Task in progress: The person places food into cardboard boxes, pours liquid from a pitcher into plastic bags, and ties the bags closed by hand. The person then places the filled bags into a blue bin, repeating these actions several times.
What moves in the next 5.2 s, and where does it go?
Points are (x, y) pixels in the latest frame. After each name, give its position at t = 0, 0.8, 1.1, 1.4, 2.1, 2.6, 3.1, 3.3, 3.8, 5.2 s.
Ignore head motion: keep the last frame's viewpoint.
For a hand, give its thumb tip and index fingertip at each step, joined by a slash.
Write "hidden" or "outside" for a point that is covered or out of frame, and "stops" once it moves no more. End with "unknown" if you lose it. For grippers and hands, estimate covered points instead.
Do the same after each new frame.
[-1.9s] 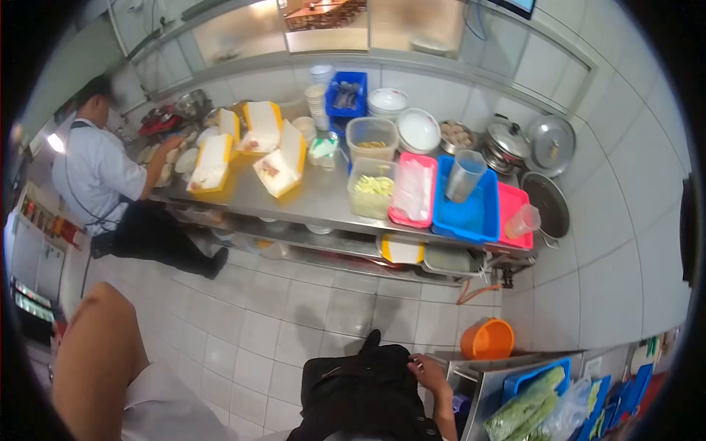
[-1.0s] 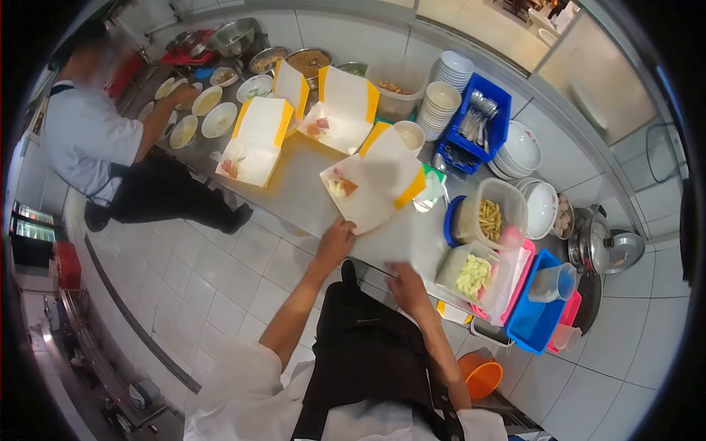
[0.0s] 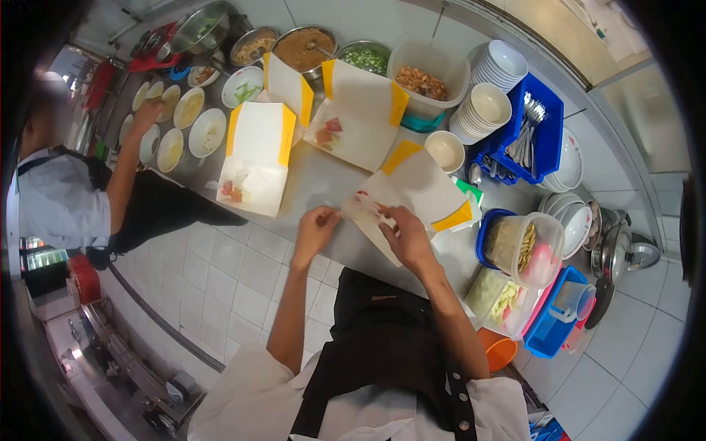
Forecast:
large clear plastic pitcher: (572, 301) (572, 301) (572, 301) (572, 301) (572, 301) (572, 301) (572, 301) (572, 301) (572, 301) (598, 323)
yellow and white cardboard food box: (256, 158) (256, 158) (256, 158) (254, 156) (262, 171) stops
left hand: (335, 211)/(334, 212) (368, 165)/(366, 161) (283, 134)/(283, 135) (282, 205)/(273, 203) (239, 138)/(233, 126) (262, 115)/(251, 117) (284, 145)/(280, 140) (281, 119)/(277, 118) (195, 155)/(192, 154) (532, 324)/(540, 313)
right hand: (382, 226)/(381, 211) (425, 275)/(425, 267) (421, 277)/(420, 269) (424, 277)/(423, 269) (422, 279)/(422, 271) (432, 285)/(433, 278) (439, 277)/(439, 269) (441, 284)/(441, 276) (442, 284)/(445, 274) (604, 345)/(609, 337)

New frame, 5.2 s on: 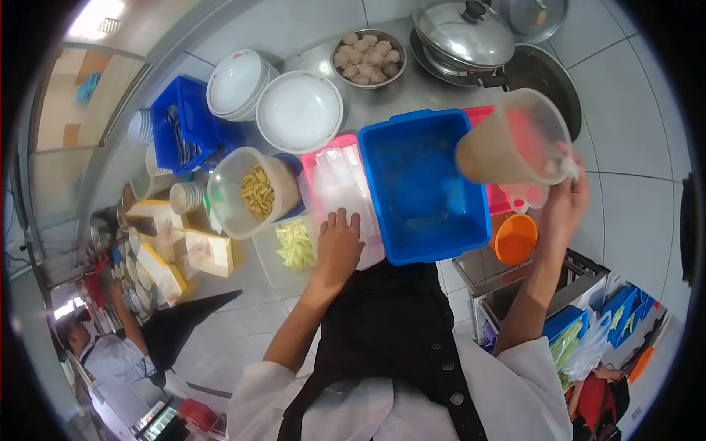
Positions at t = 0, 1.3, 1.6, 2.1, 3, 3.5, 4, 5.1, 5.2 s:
small clear plastic bag: hidden hidden hidden hidden (350, 219) (343, 224) (373, 179) (415, 256) (428, 260)
left hand: (360, 238)/(356, 220) (368, 229)/(364, 218) (372, 232)/(364, 218) (353, 201)/(347, 192) (335, 220)/(344, 211) (318, 226)/(322, 218) (330, 203)/(314, 185) (415, 240)/(409, 246) (416, 253)/(410, 257)
right hand: (556, 165)/(555, 145) (330, 177)/(328, 161) (338, 183)/(336, 163) (347, 172)/(345, 159) (339, 168)/(332, 160) (354, 207)/(358, 204) (366, 182)/(364, 157) (418, 258)/(422, 252) (441, 264)/(436, 259)

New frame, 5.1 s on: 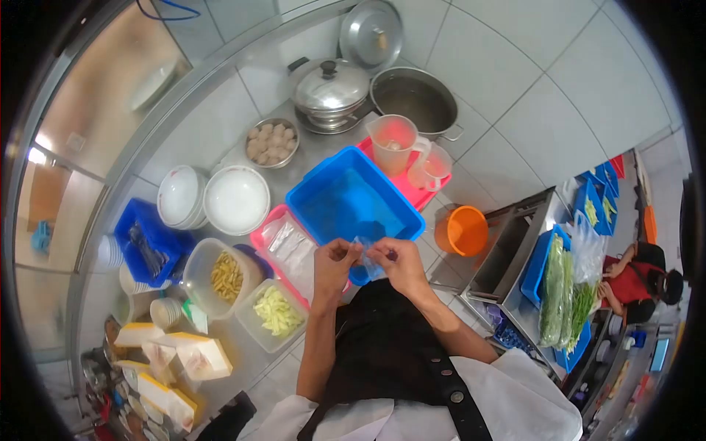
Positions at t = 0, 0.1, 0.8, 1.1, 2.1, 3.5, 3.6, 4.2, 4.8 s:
small clear plastic bag: (366, 257) (379, 255) (359, 258) (354, 250) (437, 264) (482, 274) (482, 277) (485, 290) (485, 291)
left hand: (358, 244)/(357, 253) (367, 256)/(365, 263) (356, 254)/(353, 254) (348, 254)/(349, 255) (434, 260)/(429, 250) (483, 267)/(483, 262) (483, 270)/(483, 266) (489, 284)/(490, 279) (490, 286)/(489, 280)
right hand: (368, 256)/(370, 251) (389, 251)/(384, 251) (359, 253)/(364, 258) (364, 247)/(362, 250) (446, 268)/(446, 261) (483, 283)/(482, 281) (484, 284)/(482, 282) (485, 296)/(484, 294) (486, 295)/(484, 293)

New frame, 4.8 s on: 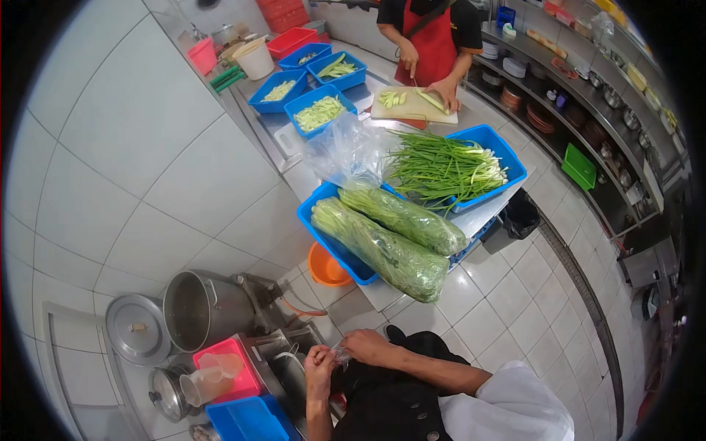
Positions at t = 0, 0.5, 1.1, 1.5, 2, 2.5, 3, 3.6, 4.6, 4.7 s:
small clear plastic bag: (340, 353) (341, 351) (342, 354) (343, 355) (345, 356) (339, 355) (330, 343) (337, 353) (245, 420) (245, 424)
left hand: (333, 351)/(326, 348) (338, 350)/(331, 346) (339, 354)/(332, 350) (339, 354)/(335, 351) (346, 356)/(338, 351) (330, 355)/(331, 355) (330, 343)/(326, 344) (333, 357)/(329, 358) (252, 424)/(254, 431) (252, 427)/(255, 433)
right hand: (346, 351)/(347, 348) (347, 349)/(346, 345) (348, 352)/(348, 349) (352, 354)/(351, 351) (353, 354)/(351, 351) (346, 352)/(339, 348) (340, 348)/(332, 342) (347, 356)/(345, 353) (256, 353)/(248, 343) (238, 371)/(233, 356)

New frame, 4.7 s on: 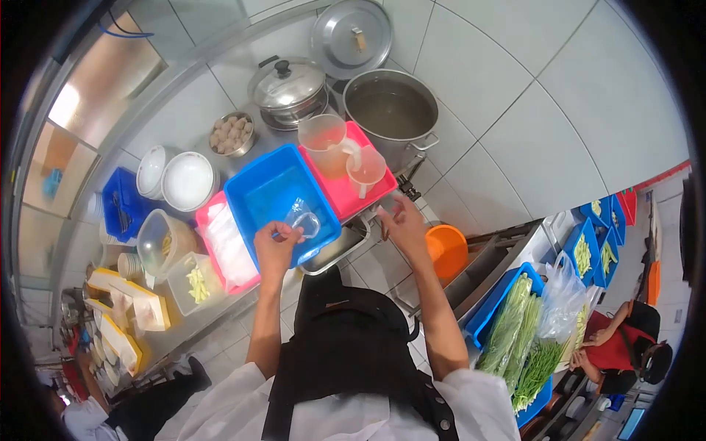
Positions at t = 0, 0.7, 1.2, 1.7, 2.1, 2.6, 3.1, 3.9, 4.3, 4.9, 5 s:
large clear plastic pitcher: (323, 143) (324, 141) (322, 115) (322, 134) stops
small clear measuring cup: (365, 168) (365, 168) (365, 168) (365, 168) (368, 174) (357, 204) (340, 244) (328, 238) (325, 239) (318, 240) (317, 240)
small clear plastic bag: (302, 220) (302, 204) (304, 200) (303, 212) (310, 217) (320, 223) (320, 220) (314, 231) (312, 234) (303, 234) (302, 233)
left hand: (300, 231)/(292, 235) (296, 212)/(291, 207) (298, 206)/(294, 202) (295, 217)/(291, 214) (302, 227)/(297, 222) (308, 229)/(307, 227) (317, 235)/(317, 233) (314, 237)/(314, 234) (312, 242)/(312, 239) (307, 248)/(305, 245) (305, 248)/(304, 246)
right hand: (380, 213)/(392, 201) (345, 146)/(354, 143) (357, 108)/(360, 100) (359, 125)/(359, 113) (360, 193)/(370, 194) (383, 217)/(387, 209) (355, 258)/(359, 248) (337, 253)/(340, 241) (333, 256)/(337, 242) (323, 259)/(327, 245) (322, 259)/(326, 246)

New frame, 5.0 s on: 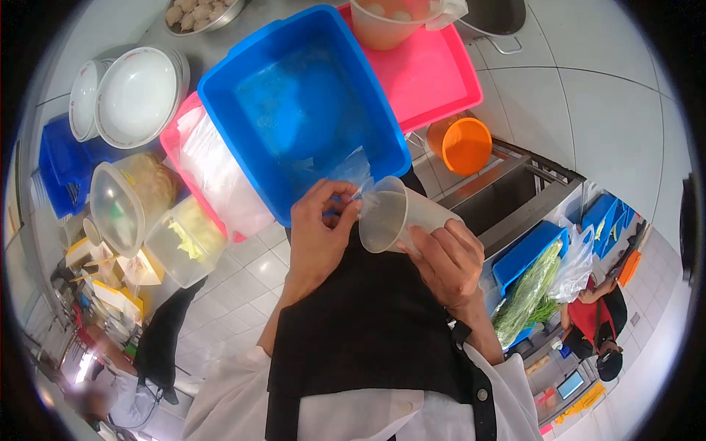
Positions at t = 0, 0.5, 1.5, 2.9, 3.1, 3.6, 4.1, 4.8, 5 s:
small clear measuring cup: (399, 217) (392, 225) (385, 236) (398, 192) (450, 107) (433, 91) stops
small clear plastic bag: (353, 172) (345, 177) (336, 179) (332, 183) (329, 181) (322, 181) (331, 175) (342, 168) (337, 170)
left hand: (361, 202)/(355, 194) (353, 210)/(351, 202) (344, 209)/(344, 206) (336, 200)/(338, 198) (334, 191)/(338, 190) (330, 207)/(329, 195) (333, 190)/(325, 184) (313, 174)/(306, 172) (316, 168)/(311, 159)
right hand: (402, 244)/(415, 231) (396, 257)/(407, 241) (386, 266)/(397, 253) (443, 208)/(450, 197) (482, 142)/(485, 132) (353, 190)/(352, 182) (358, 178)/(355, 167) (358, 150)/(352, 136) (346, 174)/(334, 160)

